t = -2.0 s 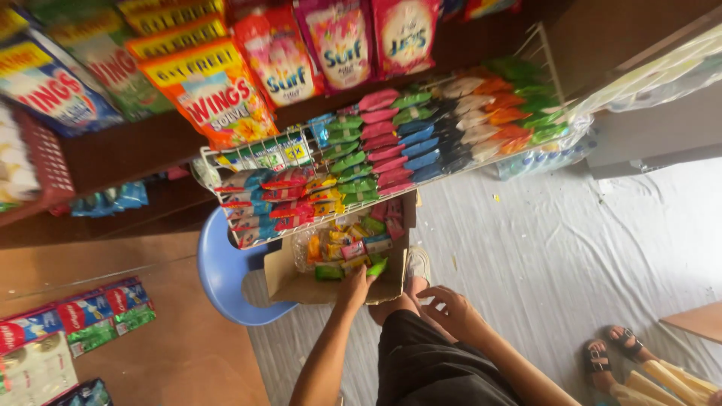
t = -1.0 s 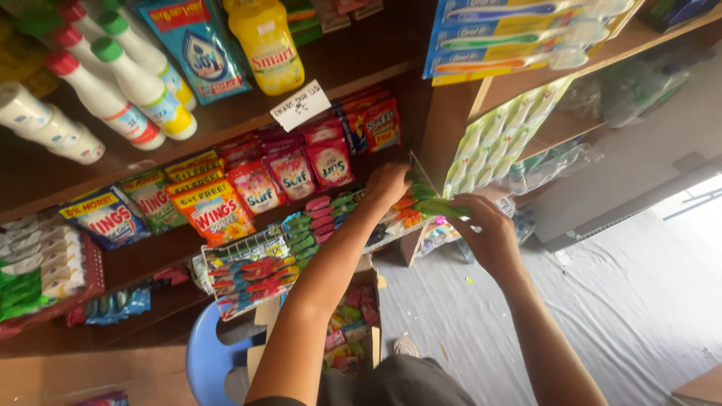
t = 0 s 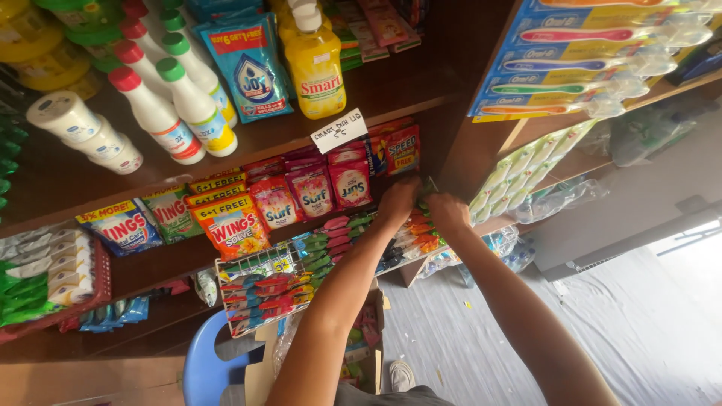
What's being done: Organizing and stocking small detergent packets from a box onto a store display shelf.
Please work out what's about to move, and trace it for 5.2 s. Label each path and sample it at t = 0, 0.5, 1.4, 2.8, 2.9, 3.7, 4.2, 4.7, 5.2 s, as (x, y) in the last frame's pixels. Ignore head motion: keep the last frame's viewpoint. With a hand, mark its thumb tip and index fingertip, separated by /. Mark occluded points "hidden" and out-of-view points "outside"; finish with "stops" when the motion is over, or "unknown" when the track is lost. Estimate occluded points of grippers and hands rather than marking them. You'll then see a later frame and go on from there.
red-pink soap packet: hidden hidden hidden (329, 379) (329, 379) (350, 391) (336, 389) (305, 376) (277, 271)
left hand: (414, 189)/(417, 189) (419, 191)/(420, 189) (370, 334)/(367, 342) outside/(292, 401) outside/(294, 401) outside (301, 401)/(292, 386) (276, 378)/(279, 373) (234, 341)/(231, 339)
right hand: (437, 206)/(425, 201) (433, 204)/(430, 196) (411, 330)/(412, 328) (336, 390)/(343, 388) (339, 389)/(346, 390) (357, 383)/(358, 375) (347, 386)/(343, 378) (305, 375)/(299, 370) (264, 283)/(261, 269)

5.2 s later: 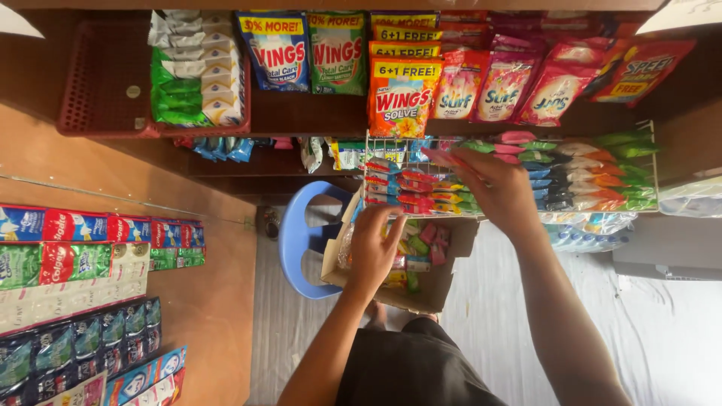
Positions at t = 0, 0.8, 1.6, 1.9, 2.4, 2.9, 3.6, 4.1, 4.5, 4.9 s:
red-pink soap packet: (443, 158) (417, 167) (405, 161) stops
pink packet: hidden hidden hidden hidden hidden hidden (389, 275) (388, 295) (361, 275) (239, 209)
left hand: (400, 215)/(395, 212) (409, 182)/(401, 172) (386, 286)/(385, 269) (388, 298)/(382, 279) (391, 295)/(386, 278) (383, 302)/(377, 288) (387, 287)/(375, 265) (395, 309)/(375, 284) (273, 267)/(254, 251) (120, 176)/(89, 158)
right hand: (458, 167)/(455, 150) (416, 171)/(408, 157) (421, 293)/(416, 281) (414, 286)/(411, 276) (394, 282)/(394, 269) (386, 269)/(389, 258) (396, 280)/(391, 266) (395, 298)/(393, 277) (368, 281)/(368, 263) (245, 217)/(249, 196)

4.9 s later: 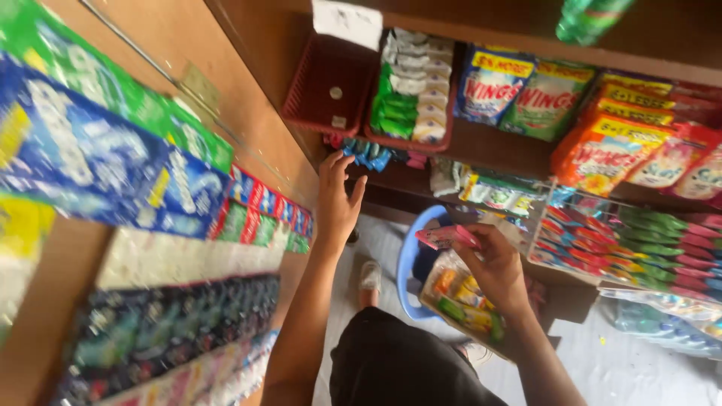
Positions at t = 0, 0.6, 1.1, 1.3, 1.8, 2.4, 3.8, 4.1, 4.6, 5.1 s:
pink packet: (447, 237) (358, 51) (362, 62) hidden hidden hidden (395, 45) hidden hidden hidden
pink packet: hidden hidden hidden hidden hidden hidden (461, 293) (419, 228) (364, 56) (360, 59)
left hand: (366, 177)/(353, 156) (338, 126)/(334, 117) (342, 131)/(336, 114) (344, 132)/(338, 110) (388, 221)/(385, 210) (486, 311)/(489, 301) (461, 304)/(464, 279) (413, 233)/(409, 215) (365, 55)/(357, 46) (367, 62)/(361, 42)
right hand: (459, 248)/(466, 230) (360, 38)/(363, 27) (361, 31)/(367, 19) (365, 38)/(373, 26) (413, 273)/(415, 268) (515, 320)/(512, 318) (463, 301)/(465, 294) (439, 247)/(445, 234) (442, 239)/(451, 220) (440, 244)/(446, 228)

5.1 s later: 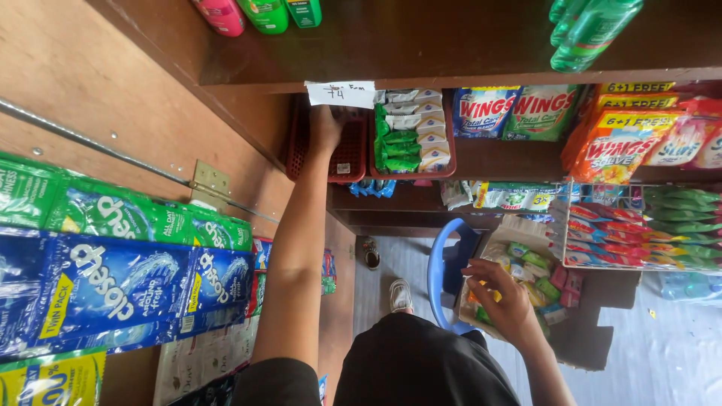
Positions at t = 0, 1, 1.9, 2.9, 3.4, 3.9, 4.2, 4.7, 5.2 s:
pink packet: (342, 113) hidden (394, 106) (394, 106) (394, 106) (394, 106) (394, 106) (394, 106) hidden
pink packet: hidden hidden hidden hidden hidden hidden (598, 319) (540, 296) (360, 122)
left hand: (349, 114)/(338, 98) (333, 96)/(340, 91) (395, 163)/(385, 153) (574, 325)/(581, 315) (556, 322)/(556, 313) (557, 325)/(556, 316) (581, 328)/(573, 311) (546, 305)/(544, 283) (364, 124)/(359, 116)
right hand: (473, 282)/(473, 263) (470, 295)/(467, 279) (525, 328)/(522, 319) (569, 306)/(567, 303) (568, 276)/(564, 276) (592, 291)/(586, 289) (617, 329)/(602, 324) (563, 301)/(556, 289) (535, 285)/(533, 262)

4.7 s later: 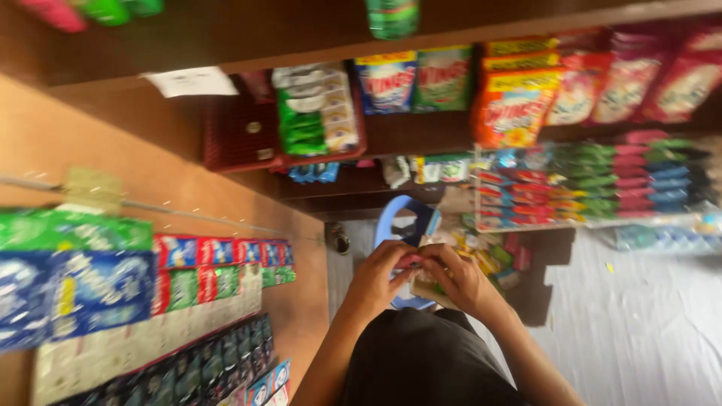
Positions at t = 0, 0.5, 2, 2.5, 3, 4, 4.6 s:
pink packet: (408, 262) (215, 103) (251, 95) (243, 100) (254, 94) (279, 83) (279, 83)
left hand: (416, 270)/(412, 249) (224, 105)/(220, 97) (261, 86)/(252, 74) (253, 92)/(245, 79) (246, 86)/(240, 76) (254, 110)/(259, 109) (489, 278)/(492, 267)
right hand: (429, 265)/(425, 254) (403, 252)/(402, 229) (395, 263)/(393, 246) (403, 272)/(401, 256) (406, 273)/(404, 258) (441, 291)/(439, 279) (509, 292)/(503, 292)

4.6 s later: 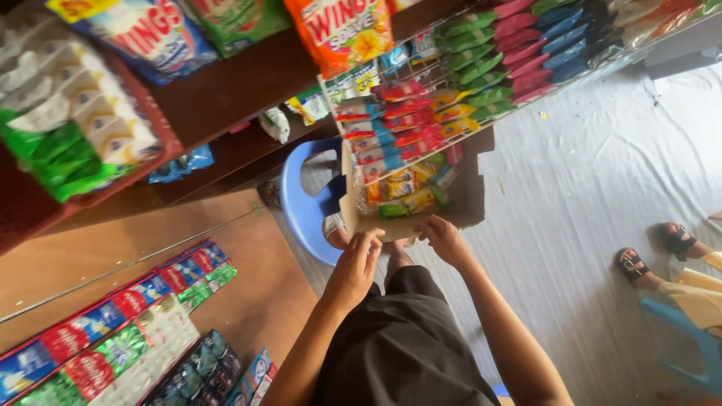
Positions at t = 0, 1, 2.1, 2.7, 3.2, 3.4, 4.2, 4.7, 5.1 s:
white and blue soap packet: (444, 177) hidden (387, 203) (385, 86) (367, 85) (362, 94) (334, 100) stops
left hand: (379, 250)/(379, 235) (394, 244)/(390, 232) (377, 247)/(364, 222) (327, 258)/(312, 234) (330, 263)/(320, 241) (340, 261)/(334, 240) (375, 238)/(369, 226) (362, 246)/(361, 242) (350, 261)/(348, 258)
right hand: (424, 226)/(419, 227) (421, 164)/(426, 169) (393, 275)/(395, 270) (377, 113)/(379, 90) (343, 114)/(345, 105) (348, 119)/(345, 113) (410, 190)/(409, 191) (399, 154)/(394, 155) (396, 154)/(390, 155)

